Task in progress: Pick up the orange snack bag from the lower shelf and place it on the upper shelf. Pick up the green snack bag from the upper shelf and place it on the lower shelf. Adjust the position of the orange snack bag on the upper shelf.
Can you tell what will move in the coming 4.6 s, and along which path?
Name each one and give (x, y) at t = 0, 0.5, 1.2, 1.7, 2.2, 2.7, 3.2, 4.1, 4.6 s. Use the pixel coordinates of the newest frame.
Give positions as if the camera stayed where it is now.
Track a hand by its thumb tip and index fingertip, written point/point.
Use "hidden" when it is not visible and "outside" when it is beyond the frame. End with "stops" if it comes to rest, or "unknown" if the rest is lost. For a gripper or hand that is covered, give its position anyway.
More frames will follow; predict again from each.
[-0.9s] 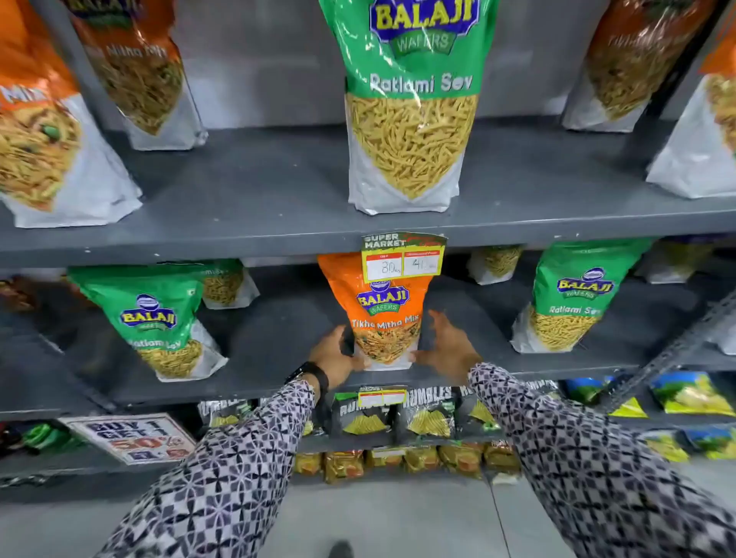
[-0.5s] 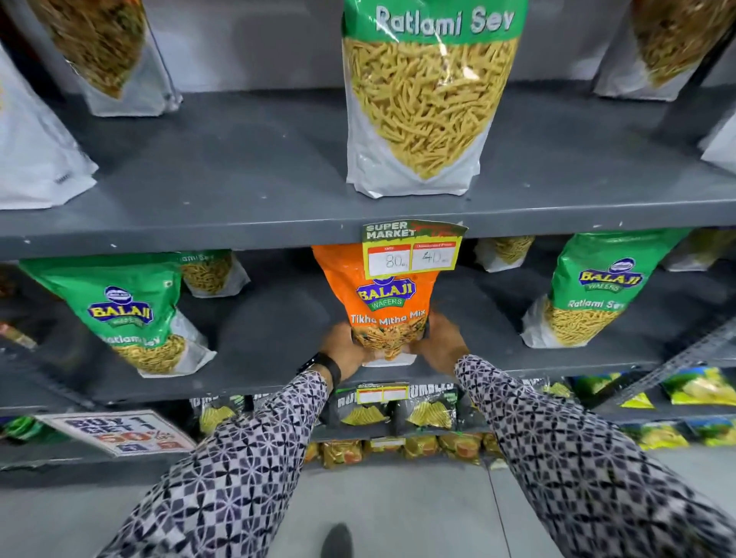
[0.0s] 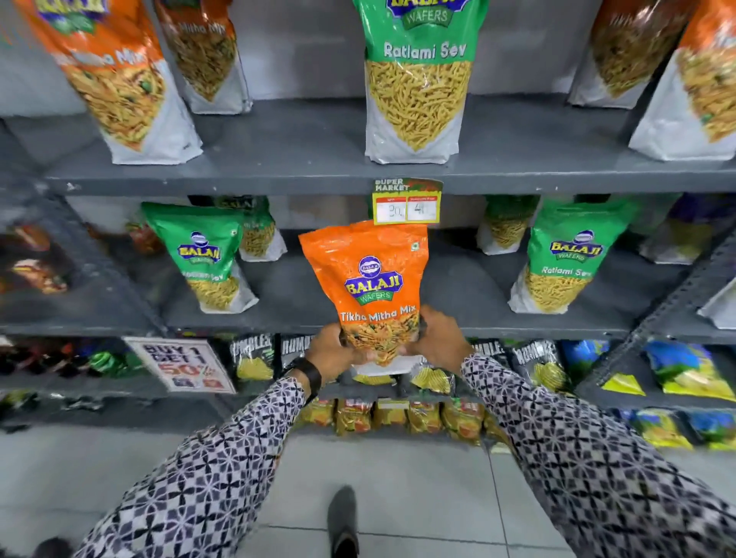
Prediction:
orange Tikha Mitha Mix snack bag: (373, 297) (302, 153) (275, 51) stops
green Ratlami Sev snack bag: (419, 60) (419, 60) (419, 60) (419, 60) (432, 38) (422, 142) (389, 269) (386, 256) (386, 256)
left hand: (387, 356)/(368, 336) (310, 261)/(293, 229) (282, 114)/(262, 84) (358, 105)/(342, 71) (416, 118)/(392, 71) (402, 240)/(383, 183) (379, 317)/(366, 283) (352, 270)/(350, 251) (258, 103)/(216, 65)
right hand: (392, 351)/(407, 321) (350, 262)/(368, 210) (307, 117)/(320, 87) (436, 89)/(460, 48) (442, 117)/(463, 85) (439, 234)/(463, 190) (396, 316)/(413, 292) (416, 268)/(422, 252) (315, 119)/(338, 68)

